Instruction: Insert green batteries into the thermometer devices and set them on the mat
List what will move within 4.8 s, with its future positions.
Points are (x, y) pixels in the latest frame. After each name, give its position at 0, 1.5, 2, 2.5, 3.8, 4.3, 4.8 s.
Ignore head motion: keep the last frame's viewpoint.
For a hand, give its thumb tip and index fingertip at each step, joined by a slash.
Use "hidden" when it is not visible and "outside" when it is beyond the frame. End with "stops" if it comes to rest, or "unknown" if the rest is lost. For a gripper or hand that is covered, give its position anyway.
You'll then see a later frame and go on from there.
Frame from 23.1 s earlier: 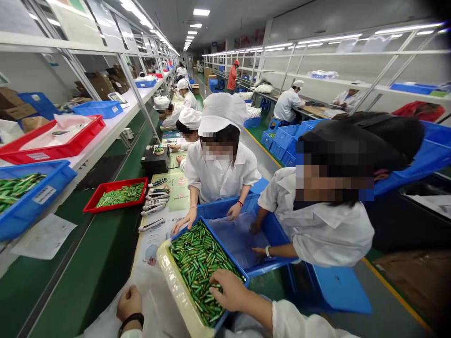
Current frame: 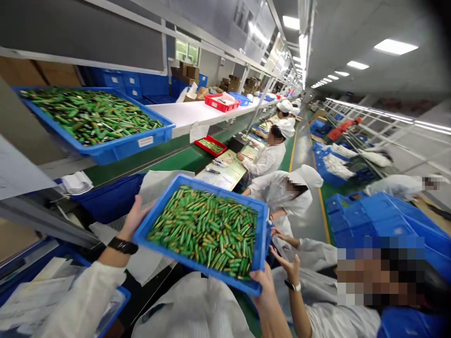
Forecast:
blue tray of green batteries: (204, 230) outside outside outside outside stops
left hand: (146, 197)/(172, 206) outside unknown
right hand: (249, 279)/(249, 259) outside outside outside outside outside outside

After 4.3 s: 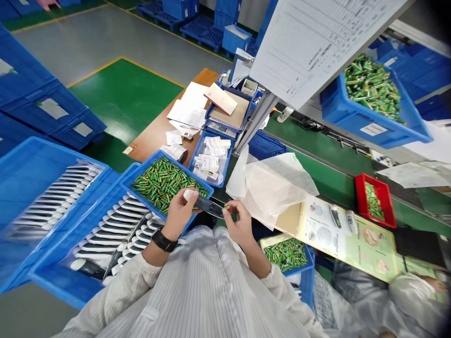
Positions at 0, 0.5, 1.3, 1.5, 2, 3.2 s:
black and white thermometer: (204, 204) (200, 200) (161, 210) (157, 215) (165, 212) (178, 210)
green battery: (221, 208) (215, 206) (175, 211) (171, 219) (178, 217) (189, 217)
left hand: (199, 193)/(198, 192) (195, 192)/(195, 190) (151, 203)/(152, 200) (145, 206)/(149, 205) (155, 203)/(159, 202) (168, 197)/(172, 196)
right hand: (226, 210)/(226, 208) (217, 208)/(219, 205) (191, 196)/(192, 193) (189, 200)/(187, 195) (182, 204)/(186, 199) (201, 208)/(196, 207)

